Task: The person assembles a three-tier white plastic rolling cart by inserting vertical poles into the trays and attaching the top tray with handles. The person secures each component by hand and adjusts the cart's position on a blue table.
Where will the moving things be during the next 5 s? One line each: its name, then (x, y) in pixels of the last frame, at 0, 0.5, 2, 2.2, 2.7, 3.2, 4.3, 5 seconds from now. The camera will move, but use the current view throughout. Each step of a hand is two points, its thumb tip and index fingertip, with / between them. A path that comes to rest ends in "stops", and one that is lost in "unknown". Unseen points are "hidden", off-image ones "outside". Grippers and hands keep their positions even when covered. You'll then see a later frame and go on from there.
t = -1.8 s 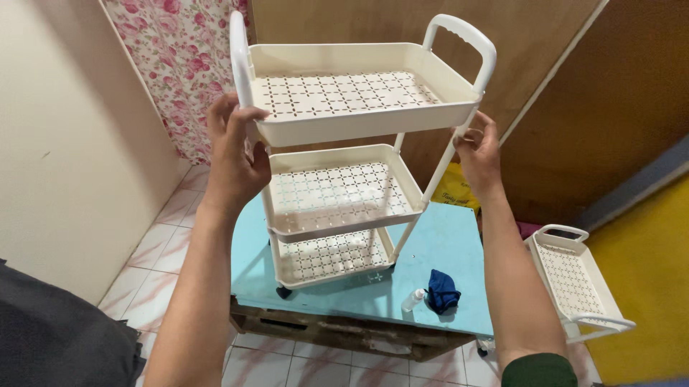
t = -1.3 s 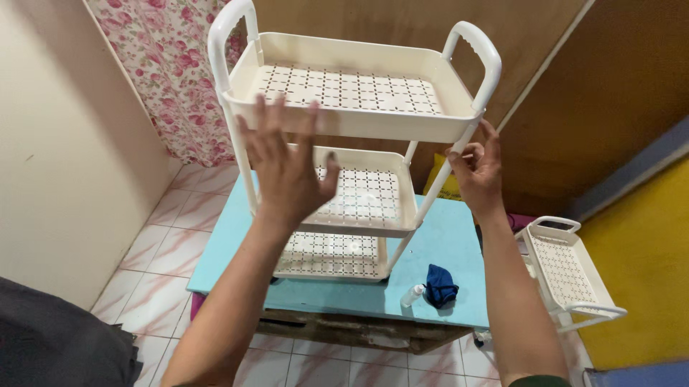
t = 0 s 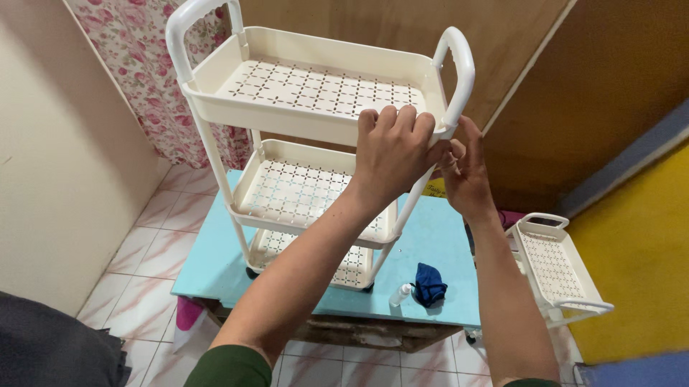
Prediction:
left hand: (450, 143)/(419, 139) (439, 143)/(415, 135) (424, 161)/(405, 143) (421, 156)/(409, 119) (197, 81)/(202, 65) (196, 102)/(207, 86) (336, 177)/(294, 143) (449, 155)/(422, 144)
right hand: (439, 151)/(456, 117) (438, 150)/(454, 117) (440, 148)/(434, 137) (461, 134)/(435, 132) (460, 119)/(435, 122) (460, 127)/(448, 125) (484, 139)/(450, 132) (475, 149)/(441, 152)

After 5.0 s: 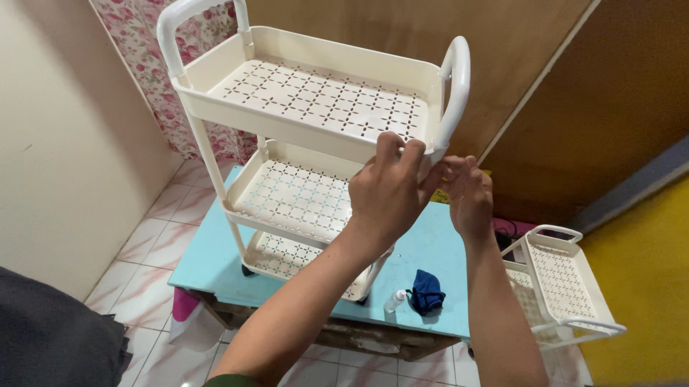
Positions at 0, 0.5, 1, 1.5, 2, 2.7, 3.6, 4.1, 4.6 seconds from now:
three-tier white plastic rolling cart: (307, 181) (307, 180) (313, 186) (312, 185) (307, 188) (303, 189) (302, 171) (301, 163) (311, 175)
left hand: (446, 167)/(418, 153) (382, 182)/(349, 161) (303, 171)/(281, 142) (273, 153)/(252, 93) (242, 114)/(275, 131) (237, 113)/(271, 138) (382, 145)/(371, 135) (383, 146)/(372, 134) (250, 125)/(224, 94)
right hand: (477, 161)/(442, 163) (470, 130)/(460, 122) (455, 109)/(412, 118) (433, 121)/(381, 131) (423, 133)/(366, 151) (427, 142)/(370, 150) (388, 160)/(402, 137) (389, 162)/(404, 148) (392, 170)/(422, 135)

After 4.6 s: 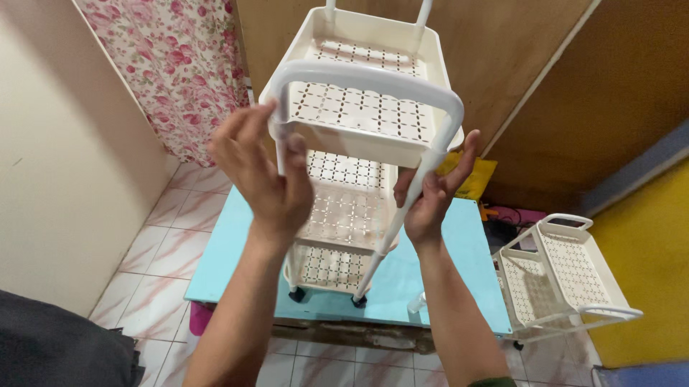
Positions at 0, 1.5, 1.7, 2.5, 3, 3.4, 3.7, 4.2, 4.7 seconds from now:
three-tier white plastic rolling cart: (347, 183) (333, 192) (330, 187) (345, 193) (335, 188) stops
left hand: (295, 135)/(268, 102) (304, 195)/(302, 202) (307, 209)/(313, 201) (300, 209)/(292, 202) (318, 228)/(311, 230) (260, 201)/(232, 188) (261, 201)/(257, 185) (257, 209)/(258, 194) (254, 224)/(254, 206)
right hand: (436, 176)/(466, 139) (391, 209)/(393, 222) (406, 203)/(418, 202) (304, 274)/(344, 265) (362, 266)/(377, 248) (407, 254)/(413, 248) (416, 243)/(424, 237) (421, 236)/(421, 236) (420, 242)/(420, 242)

